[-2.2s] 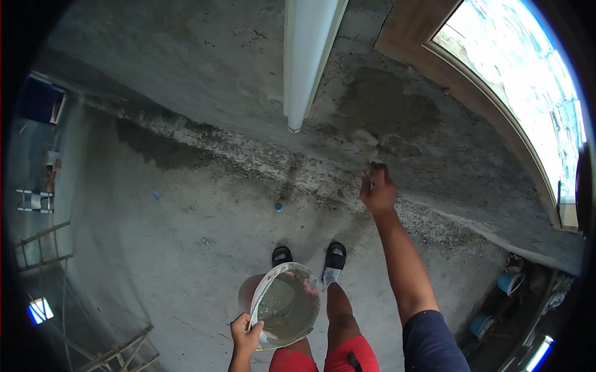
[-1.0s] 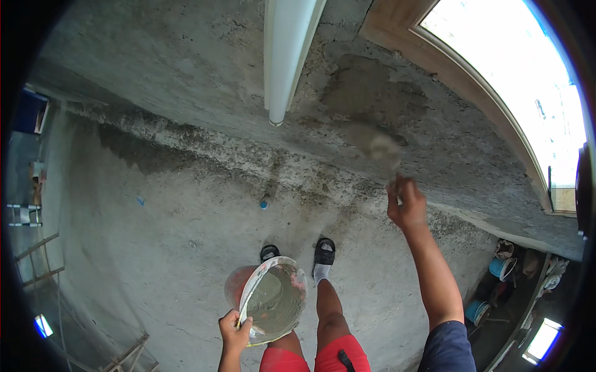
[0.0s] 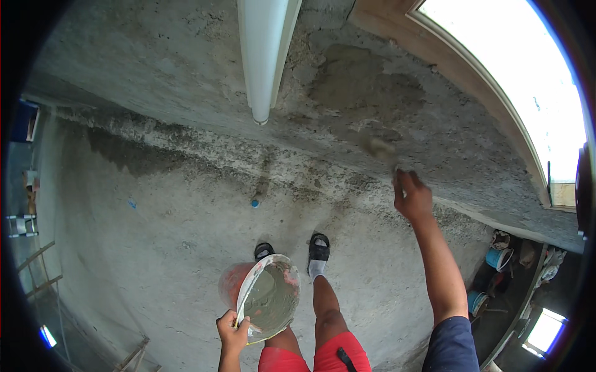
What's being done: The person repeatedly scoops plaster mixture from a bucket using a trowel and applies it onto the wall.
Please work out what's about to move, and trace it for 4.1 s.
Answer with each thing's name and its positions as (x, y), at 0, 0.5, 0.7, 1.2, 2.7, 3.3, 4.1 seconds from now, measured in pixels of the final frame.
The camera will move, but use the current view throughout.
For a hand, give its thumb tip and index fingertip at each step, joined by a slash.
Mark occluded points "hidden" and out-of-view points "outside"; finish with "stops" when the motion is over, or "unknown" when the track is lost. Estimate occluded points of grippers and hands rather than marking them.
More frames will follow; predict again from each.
orange plaster-coated bucket: (263, 298) (266, 295) (268, 298) (265, 299) (246, 271) (247, 258) (253, 293)
plastering trowel: (386, 155) (348, 137) (353, 157) (355, 160) (272, 280) (275, 276) (356, 130)
left hand: (247, 319)/(240, 325) (251, 316)/(243, 322) (251, 318)/(244, 324) (250, 319)/(243, 324) (219, 301)/(207, 305) (211, 291)/(200, 291) (231, 311)/(222, 314)
right hand: (398, 183)/(400, 169) (367, 173)/(366, 156) (368, 189)/(369, 173) (369, 187)/(371, 176) (295, 284)/(293, 276) (310, 282)/(287, 295) (353, 173)/(364, 157)

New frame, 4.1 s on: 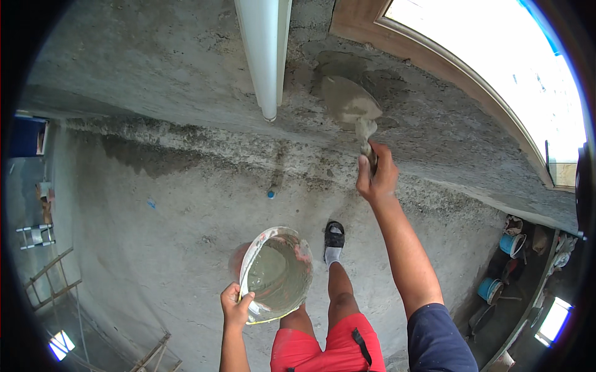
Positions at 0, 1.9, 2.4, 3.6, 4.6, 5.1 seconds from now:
orange plaster-coated bucket: (274, 275) (277, 278) (280, 279) (281, 257) (269, 255) (275, 246)
plastering trowel: (361, 118) (399, 162) (385, 150) (286, 250) (278, 282) (342, 241)
left hand: (253, 293)/(244, 297) (259, 299)/(252, 303) (262, 299)/(255, 304) (248, 287)/(237, 287) (235, 284)/(222, 283) (244, 275)/(235, 275)
right hand: (361, 158)/(371, 143) (405, 188)/(409, 178) (396, 170)/(399, 160) (301, 255)/(300, 256) (307, 275)/(295, 277) (366, 258)/(355, 250)

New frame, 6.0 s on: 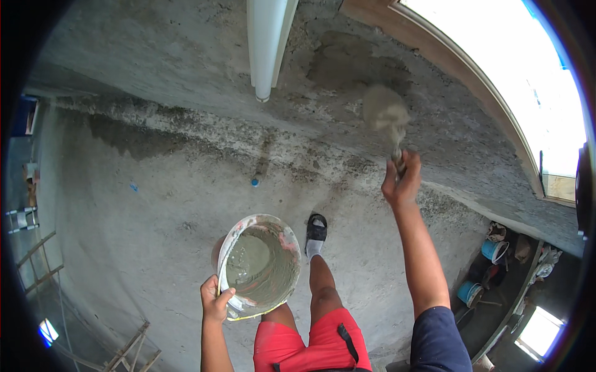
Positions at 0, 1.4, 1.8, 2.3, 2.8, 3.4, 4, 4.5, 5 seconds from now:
orange plaster-coated bucket: (258, 267) (261, 266) (261, 263) (248, 267) (235, 286) (310, 361) (352, 371) outside (332, 305)
plastering trowel: (393, 126) (373, 141) (374, 116) (375, 93) (371, 226) (329, 325) (355, 315) (312, 326) (364, 313)
left hand: (233, 289)/(226, 289) (239, 289)/(230, 290) (239, 286)/(231, 285) (226, 290)/(218, 290) (218, 303)/(213, 298) outside unknown
right hand: (387, 163)/(397, 153) (387, 167)/(387, 156) (391, 150)/(390, 137) (388, 137)/(391, 123) (376, 249)/(383, 241) (374, 339)/(367, 309) (402, 314)/(384, 286) (367, 320)/(348, 292) (431, 311)/(381, 318)

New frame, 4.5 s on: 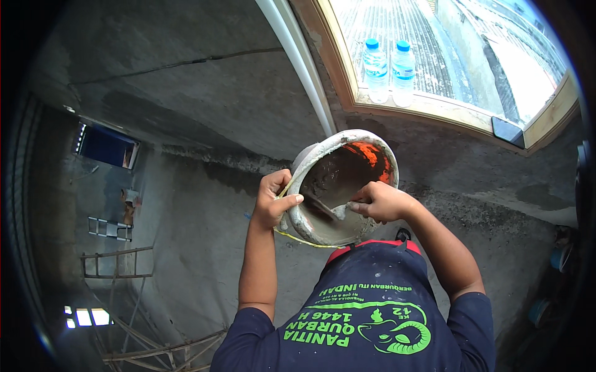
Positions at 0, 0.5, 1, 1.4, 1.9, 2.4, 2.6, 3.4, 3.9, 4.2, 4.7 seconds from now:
orange plaster-coated bucket: (341, 188) (329, 175) (320, 220) (326, 249) (337, 250) (336, 254) (336, 255) (335, 256) (333, 254) (326, 249) (301, 209)
plastering trowel: (337, 211) (350, 196) (382, 193) (392, 165) (409, 161) (392, 158) (385, 144) (384, 163) (409, 171) (399, 219) (312, 220)
left hand: (299, 197)/(285, 195) (288, 192)/(279, 192) (302, 231)/(295, 232) (309, 262)/(302, 262) (320, 266)/(313, 266) (320, 269)/(313, 270) (321, 271)/(315, 271) (321, 271)/(314, 273) (319, 268)/(312, 269) (312, 263)/(307, 262) (270, 224)/(261, 225)
right hand: (357, 207)/(354, 203) (383, 202)/(365, 210) (384, 219)/(390, 209) (391, 181)/(394, 172) (408, 179)/(410, 170) (398, 175)/(398, 165) (393, 166)/(393, 155) (395, 177)/(394, 169) (415, 185)/(419, 182) (405, 231)/(411, 226) (328, 230)/(329, 228)

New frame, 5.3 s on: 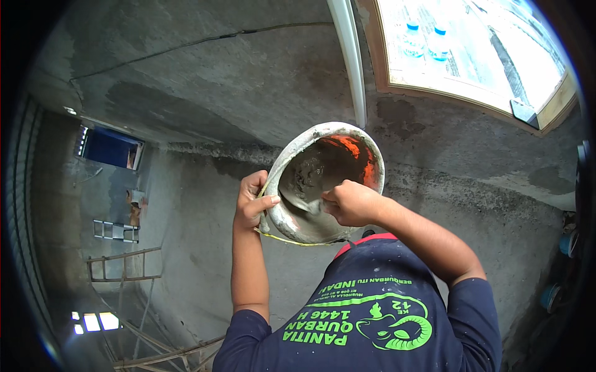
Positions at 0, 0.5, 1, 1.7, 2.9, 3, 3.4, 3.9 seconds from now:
orange plaster-coated bucket: (325, 183) (329, 183) (341, 188) (367, 228) (363, 245) stops
plastering trowel: (312, 205) (327, 207) (358, 204) (410, 154) (402, 132) (406, 134) (426, 141) (409, 139)
left hand: (275, 198)/(263, 195) (279, 194)/(265, 192) (303, 193)/(292, 190) (350, 242)/(344, 243) (349, 262)/(344, 262) (350, 263)/(345, 263) stops
right hand: (333, 208)/(333, 202) (351, 199)/(348, 198) (387, 206)/(372, 218) (413, 173)/(416, 163) (408, 153)/(409, 143) (412, 153)/(413, 144) (424, 162)/(427, 152) (415, 158)/(416, 148)

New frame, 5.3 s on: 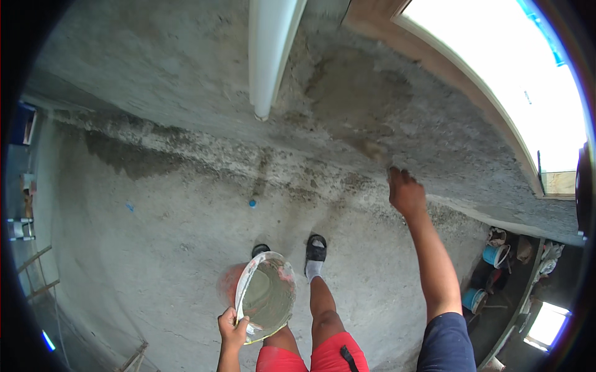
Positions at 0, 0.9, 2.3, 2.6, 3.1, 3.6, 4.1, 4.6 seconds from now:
orange plaster-coated bucket: (262, 296) (253, 309) hidden hidden hidden (364, 325) (302, 253) (268, 263)
plastering trowel: (378, 154) (419, 177) outside outside outside (370, 301) (353, 245) (376, 144)
left hand: (245, 318)/(237, 323) (227, 333)/(217, 337) unknown
right hand: (393, 183)/(394, 169) (424, 201)/(425, 194) outside/(388, 323) (389, 366)/(378, 349) (403, 351)/(386, 330) (419, 309)/(381, 327) (380, 275)/(354, 273) (369, 179)/(380, 168)

